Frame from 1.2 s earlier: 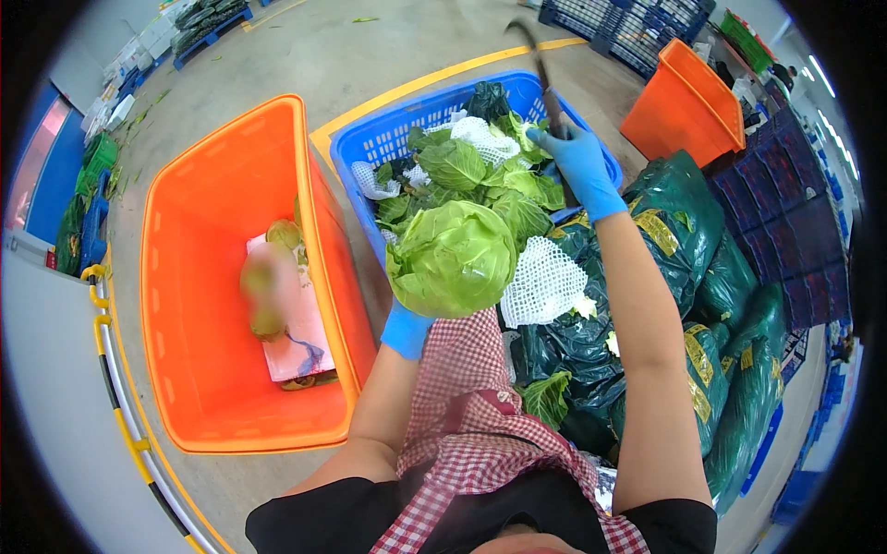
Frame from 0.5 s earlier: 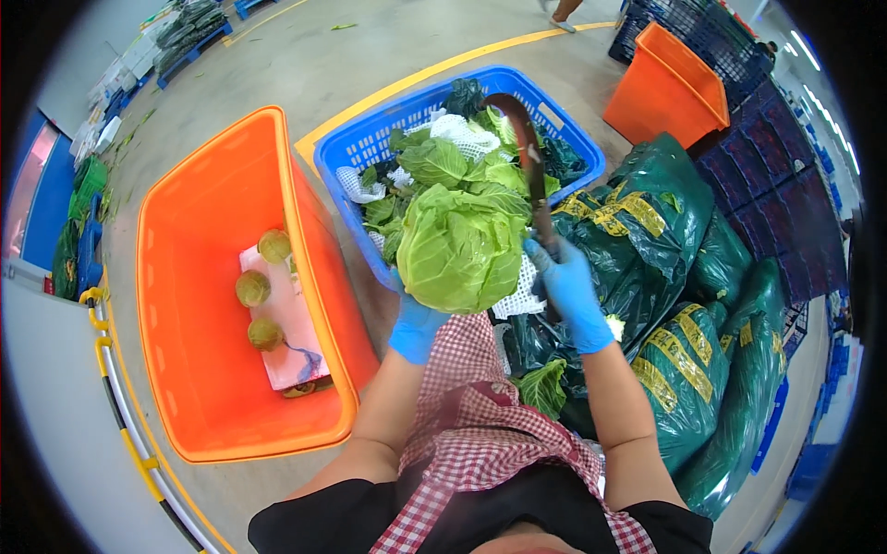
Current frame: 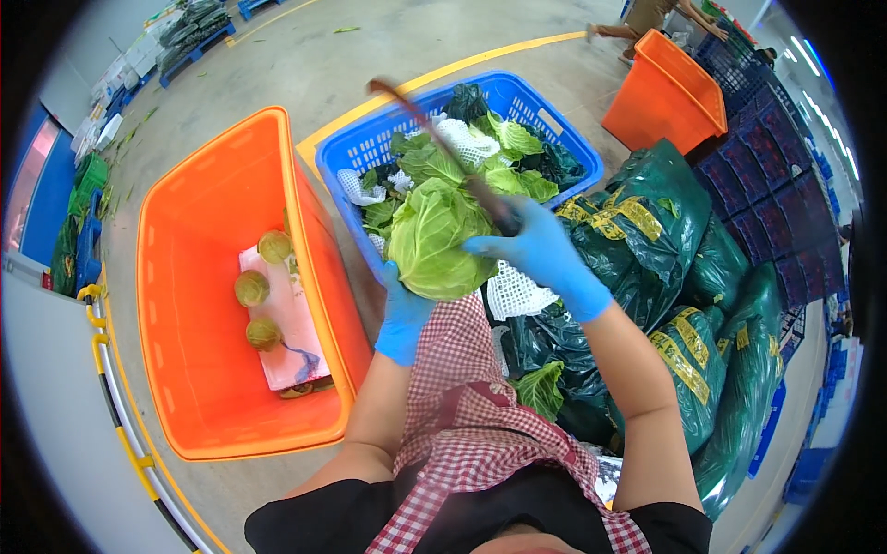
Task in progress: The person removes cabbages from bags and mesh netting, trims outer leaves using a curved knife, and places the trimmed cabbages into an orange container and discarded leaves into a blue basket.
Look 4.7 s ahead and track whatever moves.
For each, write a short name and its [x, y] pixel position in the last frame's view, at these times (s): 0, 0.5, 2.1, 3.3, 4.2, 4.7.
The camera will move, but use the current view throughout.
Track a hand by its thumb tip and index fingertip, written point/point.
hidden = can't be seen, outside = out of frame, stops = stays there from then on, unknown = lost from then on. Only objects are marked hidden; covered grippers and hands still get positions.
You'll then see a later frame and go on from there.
green cabbage: [442, 240] [413, 244] [388, 234] [390, 251] [362, 333] [409, 352]
curved knife: [446, 150] [379, 154] [475, 165] [395, 144] [372, 182] [444, 151]
pale green cabbage leaf: hidden hidden hidden [379, 198] [339, 239] [426, 200]
left hand: [383, 259]/[424, 228] [370, 264]/[408, 233] [417, 247]/[385, 213] [411, 250]/[407, 220] [328, 302]/[355, 274] [368, 317]/[397, 297]
right hand: [471, 246]/[488, 207] [423, 242]/[437, 236] [471, 187]/[488, 182] [424, 224]/[437, 209] [403, 228]/[401, 243] [427, 209]/[436, 201]

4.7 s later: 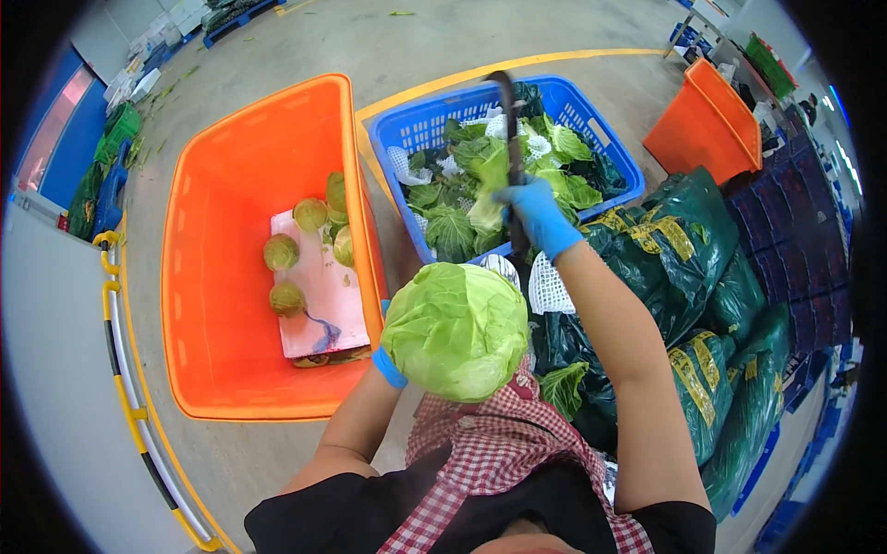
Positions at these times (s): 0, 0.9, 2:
green cabbage: [456, 332] [267, 205] hidden
curved knife: [513, 143] [606, 286] [611, 353]
white mesh netting: [550, 285] [550, 285] [591, 336]
dark green plastic bag with yellow tape: [631, 277] [631, 277] [613, 298]
left hand: [420, 292]/[450, 276] [246, 217]/[256, 207] [587, 358]/[584, 323]
right hand: [490, 196]/[498, 190] [591, 324]/[585, 326] [586, 387]/[586, 388]

